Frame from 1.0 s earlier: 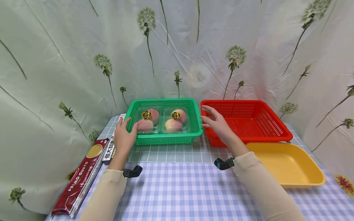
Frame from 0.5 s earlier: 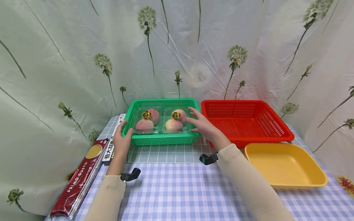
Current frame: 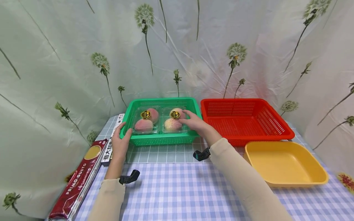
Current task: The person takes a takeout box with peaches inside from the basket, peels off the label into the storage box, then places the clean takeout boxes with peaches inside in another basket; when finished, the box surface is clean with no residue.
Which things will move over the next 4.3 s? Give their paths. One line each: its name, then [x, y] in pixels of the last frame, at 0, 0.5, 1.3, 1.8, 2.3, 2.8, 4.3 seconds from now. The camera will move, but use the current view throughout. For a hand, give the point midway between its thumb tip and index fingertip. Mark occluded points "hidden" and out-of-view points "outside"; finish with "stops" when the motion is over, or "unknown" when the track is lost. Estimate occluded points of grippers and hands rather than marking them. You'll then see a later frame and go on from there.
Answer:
clear plastic box of pale yellow-pink peaches: [175, 121] [175, 121] [174, 119] [173, 119] [175, 120] [177, 118] [192, 143]
black and gold sticker label: [175, 114] [175, 114] [171, 114] [169, 113] [173, 113] [175, 110] [194, 137]
right hand: [179, 115] [178, 117] [176, 116] [174, 115] [180, 112] [186, 111] [209, 133]

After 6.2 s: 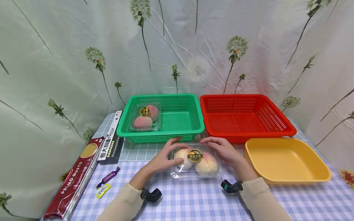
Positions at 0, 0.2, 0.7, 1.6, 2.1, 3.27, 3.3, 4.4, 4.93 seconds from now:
black and gold sticker label: [195, 156] [195, 156] [195, 156] [195, 156] [194, 157] [219, 136] [221, 136] [259, 150] [256, 154]
right hand: [203, 144] [203, 146] [200, 147] [192, 153] [190, 153] [220, 135] [222, 134] [261, 149] [258, 151]

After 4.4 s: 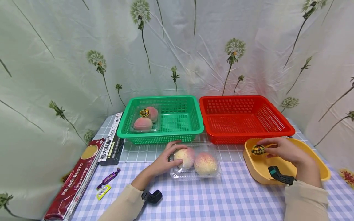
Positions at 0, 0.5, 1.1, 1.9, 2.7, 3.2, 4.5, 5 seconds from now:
clear plastic box of pale yellow-pink peaches: hidden [196, 161] [196, 162] [197, 164] [200, 165] [216, 146] [229, 120] [231, 119]
right hand: [260, 149] [257, 151] [273, 122] [276, 120] unknown

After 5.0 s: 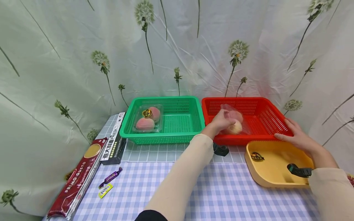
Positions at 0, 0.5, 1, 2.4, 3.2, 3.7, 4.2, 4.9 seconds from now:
clear plastic box of pale yellow-pink peaches: [233, 121] [238, 123] [249, 123] stops
left hand: [231, 117] [228, 123] [238, 126] [145, 117] [128, 122] stops

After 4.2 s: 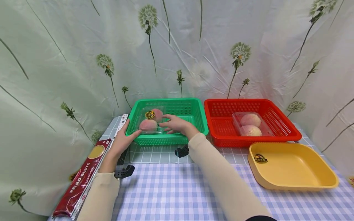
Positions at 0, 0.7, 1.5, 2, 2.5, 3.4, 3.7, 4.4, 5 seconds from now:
clear plastic box of pink peaches: [151, 120] [157, 122] [169, 121] [171, 114] [175, 115] [188, 141] [194, 155] [199, 167] [201, 166]
black and gold sticker label: [150, 115] [155, 117] [165, 116] [169, 106] [173, 107] [187, 135] [193, 149] [196, 164] [200, 161]
right hand: [158, 121] [163, 121] [174, 116] [181, 107] [190, 107] [206, 128] [209, 136] [208, 149] [209, 148]

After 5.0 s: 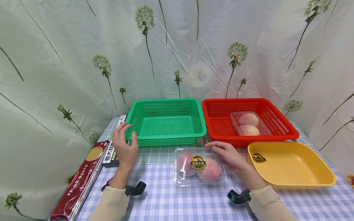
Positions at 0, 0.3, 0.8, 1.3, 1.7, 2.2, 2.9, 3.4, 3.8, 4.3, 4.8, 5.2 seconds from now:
black and gold sticker label: [198, 163] [198, 163] [198, 163] [198, 163] [198, 163] [198, 160] [205, 156] [219, 140] [244, 138] [265, 144] [272, 154] [274, 157]
left hand: [130, 128] [158, 140] [180, 155] [182, 158] stops
right hand: [208, 148] [208, 148] [206, 148] [200, 153] [198, 156] [196, 156] [202, 151] [221, 138] [244, 133] [266, 141] [273, 153] [276, 156]

